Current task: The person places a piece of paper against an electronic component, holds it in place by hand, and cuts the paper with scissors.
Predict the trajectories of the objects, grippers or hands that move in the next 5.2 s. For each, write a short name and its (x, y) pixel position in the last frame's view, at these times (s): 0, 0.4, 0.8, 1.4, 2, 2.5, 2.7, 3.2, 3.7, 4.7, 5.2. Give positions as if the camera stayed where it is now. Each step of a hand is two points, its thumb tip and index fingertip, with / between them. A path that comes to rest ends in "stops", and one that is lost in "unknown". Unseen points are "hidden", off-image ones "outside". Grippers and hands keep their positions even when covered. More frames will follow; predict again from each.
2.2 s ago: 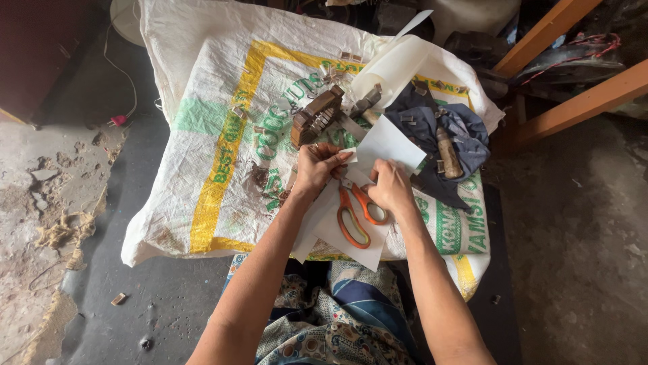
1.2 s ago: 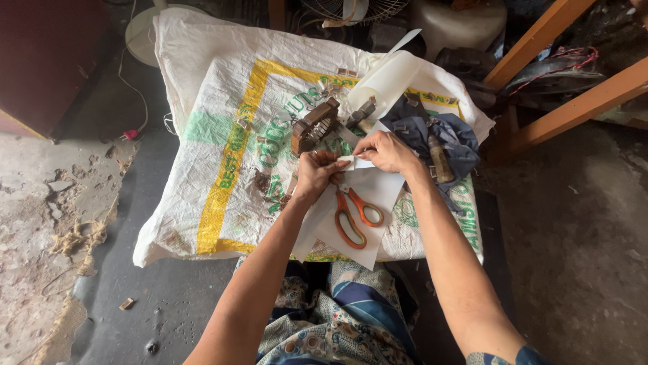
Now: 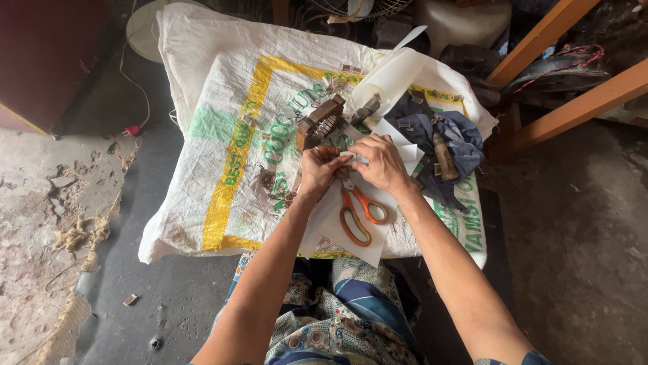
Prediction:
orange-handled scissors: (355, 203) (355, 203) (355, 203) (355, 203) (355, 203) (355, 203) (351, 206) (360, 198) (385, 203) (375, 185) (375, 184)
long white paper strip: (389, 154) (386, 148) (386, 147) (384, 144) (385, 147) (378, 138) (376, 137) (376, 135) (371, 132) (379, 134) (379, 135)
right hand: (355, 166)/(350, 148) (356, 163)/(356, 143) (358, 160)/(357, 145) (357, 160)/(355, 144) (353, 163)/(349, 146) (354, 164)/(366, 147) (354, 208)/(362, 191) (375, 214)/(377, 188) (395, 218)/(389, 200) (384, 184)/(367, 181) (386, 183)/(368, 181)

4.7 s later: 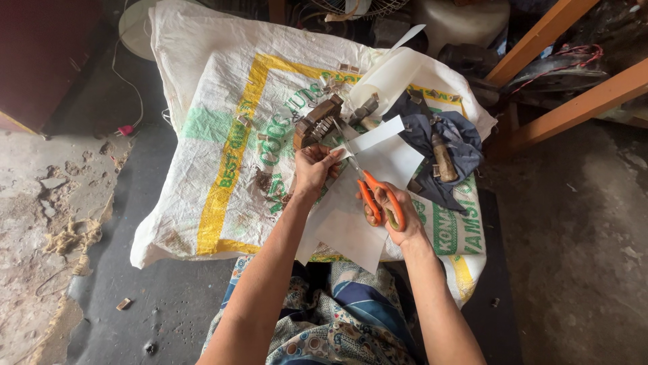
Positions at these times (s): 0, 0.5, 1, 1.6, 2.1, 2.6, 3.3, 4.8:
orange-handled scissors: (371, 187) (370, 185) (371, 188) (371, 189) (371, 187) (370, 187) (354, 203) (354, 203)
long white paper strip: (374, 135) (374, 136) (375, 139) (375, 139) (374, 145) (374, 144) hidden (373, 170)
right hand: (380, 186)/(363, 183) (382, 185)/(363, 182) (375, 191)/(366, 189) (368, 199)/(366, 193) (373, 191)/(367, 190) (370, 192)/(366, 188) (367, 181)/(371, 169) (364, 169)/(366, 158)

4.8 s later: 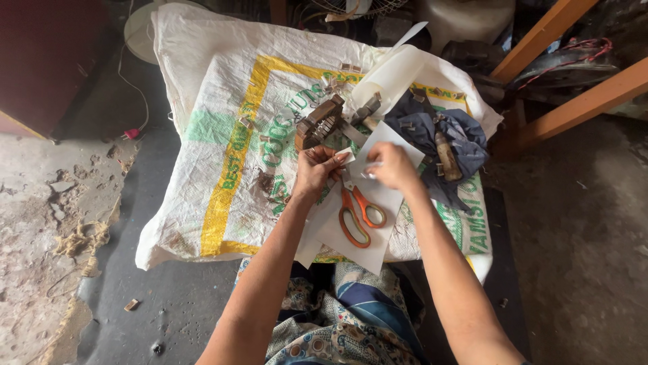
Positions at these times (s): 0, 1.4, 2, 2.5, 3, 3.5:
long white paper strip: (376, 169) (373, 141) (375, 140) (372, 140) (371, 142) (375, 148)
right hand: (367, 169)/(369, 158) (373, 134)/(375, 119) (364, 144)/(357, 149) (361, 142)/(357, 147) (359, 144)/(354, 150) (348, 170)/(349, 143)

